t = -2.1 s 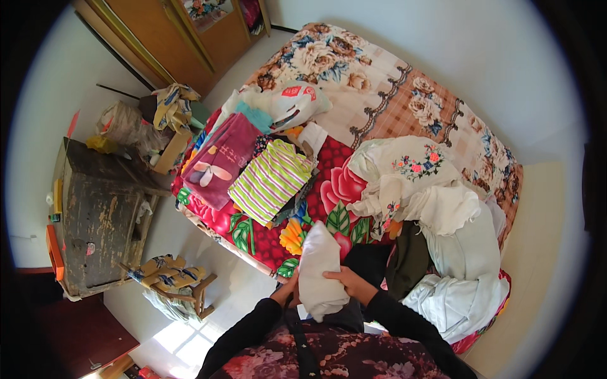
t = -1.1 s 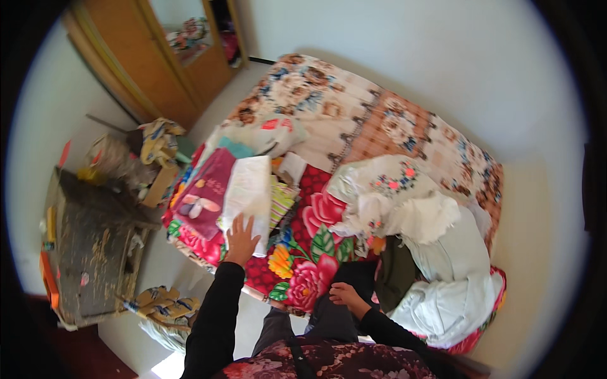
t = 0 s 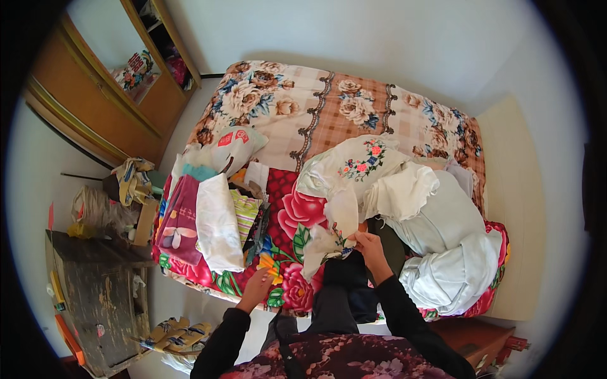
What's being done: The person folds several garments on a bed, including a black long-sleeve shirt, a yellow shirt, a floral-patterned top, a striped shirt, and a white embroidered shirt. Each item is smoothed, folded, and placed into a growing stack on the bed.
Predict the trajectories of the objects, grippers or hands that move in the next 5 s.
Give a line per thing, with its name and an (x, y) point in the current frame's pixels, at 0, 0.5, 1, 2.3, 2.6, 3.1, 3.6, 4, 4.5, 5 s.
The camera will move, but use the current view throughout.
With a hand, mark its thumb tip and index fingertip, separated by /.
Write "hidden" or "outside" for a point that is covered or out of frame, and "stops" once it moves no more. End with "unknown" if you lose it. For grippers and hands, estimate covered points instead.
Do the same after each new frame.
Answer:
white embroidered ruffled pillowcase: (332, 232) (325, 259) (292, 265) (291, 269) (288, 257) (296, 236) (253, 311) (273, 280) (275, 298) (297, 263)
left hand: (273, 278)/(269, 269) (290, 268)/(303, 266) (271, 265)/(270, 270) (275, 266)/(277, 260) (269, 226)/(283, 221) (236, 260)/(271, 216) (212, 366)/(213, 291) (305, 355)/(314, 335) (257, 358)/(257, 330) (212, 202)/(229, 194)
right hand: (357, 233)/(349, 238) (377, 242)/(373, 259) (350, 259)/(344, 261) (308, 262)/(311, 253) (320, 282)/(322, 267) (284, 287)/(325, 241) (355, 275)/(351, 273) (267, 328)/(272, 289) (333, 294)/(317, 281) (381, 227)/(371, 223)

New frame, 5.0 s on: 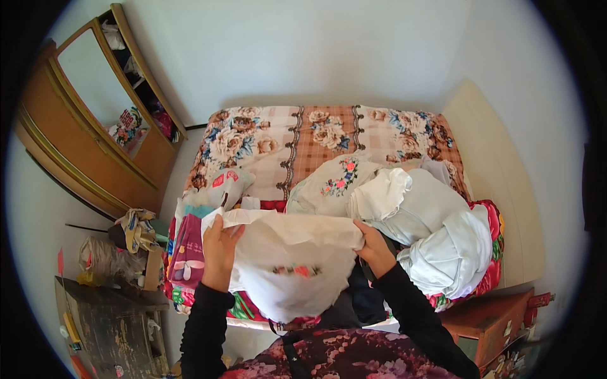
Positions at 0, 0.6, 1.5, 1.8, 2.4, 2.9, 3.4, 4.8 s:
white embroidered ruffled pillowcase: (289, 261) (289, 235) (301, 268) (302, 271) (306, 283) (307, 289) (311, 291) (307, 261)
left hand: (216, 216)/(227, 210) (198, 270)/(207, 257) (256, 322)/(260, 322) (259, 322)/(262, 324) (272, 337)/(279, 334) (272, 350)/(275, 347) (276, 358)/(278, 357) (271, 285)/(274, 285)
right hand: (354, 220)/(345, 220) (377, 222)/(369, 216) (356, 294)/(354, 294) (363, 293)/(360, 292) (382, 313)/(380, 314) (375, 322)/(374, 324) (379, 331)/(380, 334) (348, 264)/(348, 265)

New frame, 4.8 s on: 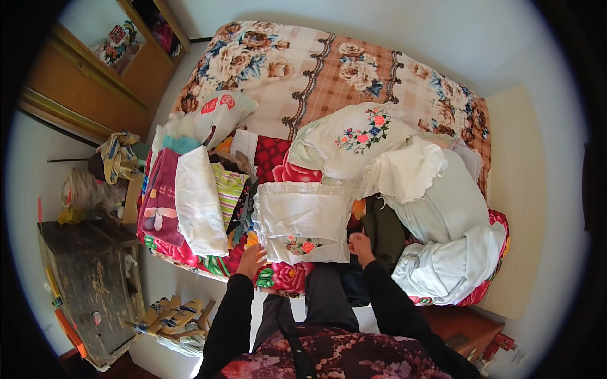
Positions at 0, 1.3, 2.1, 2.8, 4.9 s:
white embroidered ruffled pillowcase: (303, 222) (303, 250) (301, 232) (302, 231) (198, 199)
left hand: (257, 245)/(260, 243) (260, 285)/(255, 283) (245, 231)/(251, 234) (269, 251)/(266, 246) (212, 221)/(192, 201)
right hand: (349, 237)/(348, 236) (351, 278)/(351, 279) (354, 219)/(354, 217) (343, 233)/(349, 233) (341, 272)/(341, 269)

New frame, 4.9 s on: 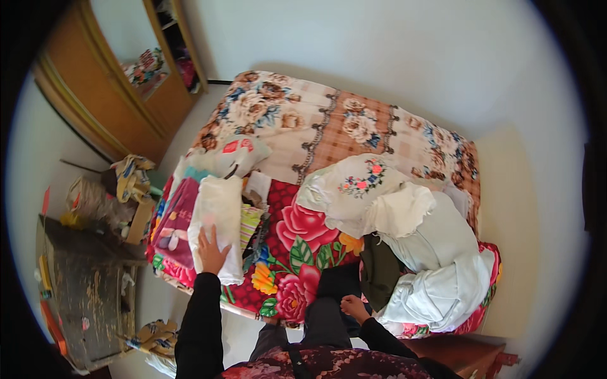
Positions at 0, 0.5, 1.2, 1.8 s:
right hand: (341, 302)/(342, 300) (338, 251)/(337, 252) (355, 217)/(357, 219) (372, 202)/(372, 205)

